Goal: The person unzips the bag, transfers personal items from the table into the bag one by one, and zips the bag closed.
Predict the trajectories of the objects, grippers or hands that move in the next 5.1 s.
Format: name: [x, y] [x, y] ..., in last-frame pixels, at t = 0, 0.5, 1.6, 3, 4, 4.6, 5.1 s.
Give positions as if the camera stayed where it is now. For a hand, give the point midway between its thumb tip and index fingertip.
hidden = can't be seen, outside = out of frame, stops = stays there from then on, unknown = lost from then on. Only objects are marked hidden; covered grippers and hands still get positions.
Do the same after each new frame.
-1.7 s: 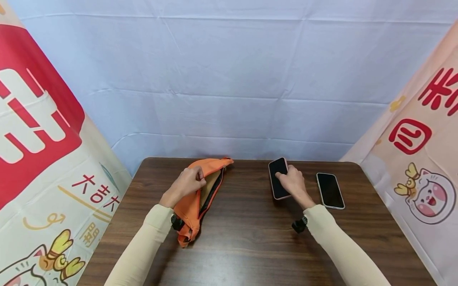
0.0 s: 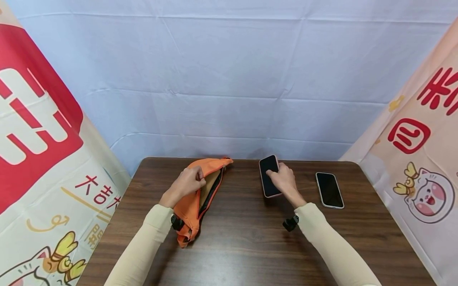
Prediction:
black smartphone in pink case: [270, 176] [268, 176] [262, 175] [256, 176] [251, 177] [248, 177] [245, 178]
right hand: [276, 169] [274, 169] [268, 168] [262, 168] [257, 169] [254, 170] [251, 170]

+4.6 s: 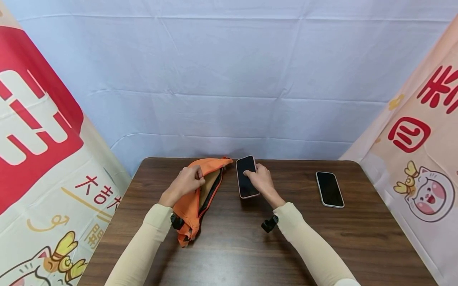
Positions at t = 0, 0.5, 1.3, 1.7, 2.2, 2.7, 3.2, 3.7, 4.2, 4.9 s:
black smartphone in pink case: [248, 176] [245, 177] [242, 178] [240, 179] [238, 179] [236, 180] [235, 181] [233, 181] [231, 182] [228, 184]
right hand: [253, 170] [251, 170] [247, 171] [245, 172] [243, 173] [241, 173] [240, 174] [239, 174] [237, 175] [234, 177]

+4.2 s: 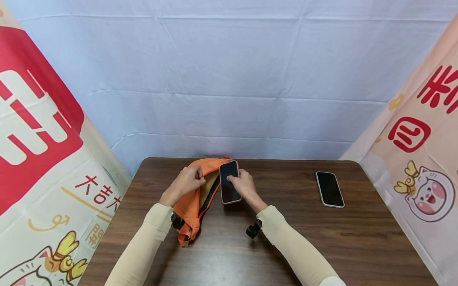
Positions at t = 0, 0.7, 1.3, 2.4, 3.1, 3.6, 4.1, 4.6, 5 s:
black smartphone in pink case: [230, 182] [228, 183] [226, 184] [223, 187] [219, 188] [215, 188] [213, 187] stops
right hand: [236, 175] [234, 176] [232, 178] [228, 181] [225, 182] [222, 182] [220, 182] stops

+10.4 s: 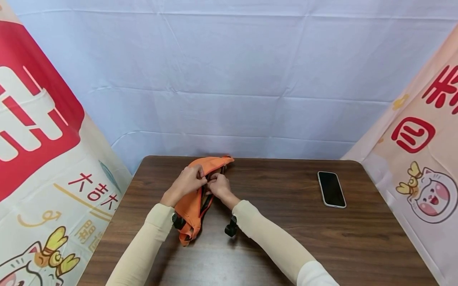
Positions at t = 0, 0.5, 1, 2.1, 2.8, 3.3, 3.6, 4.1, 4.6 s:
right hand: [214, 181] [214, 182] [214, 181] [222, 178] [227, 176] [230, 175] [232, 174] [237, 173] [240, 173]

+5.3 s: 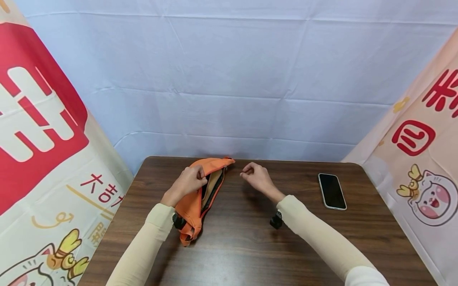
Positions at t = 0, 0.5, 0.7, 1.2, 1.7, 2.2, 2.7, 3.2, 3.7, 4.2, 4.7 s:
right hand: [247, 173] [252, 173] [254, 173] [259, 173] [263, 172] [268, 171] [273, 171] [277, 171] [280, 171] [283, 171] [288, 170]

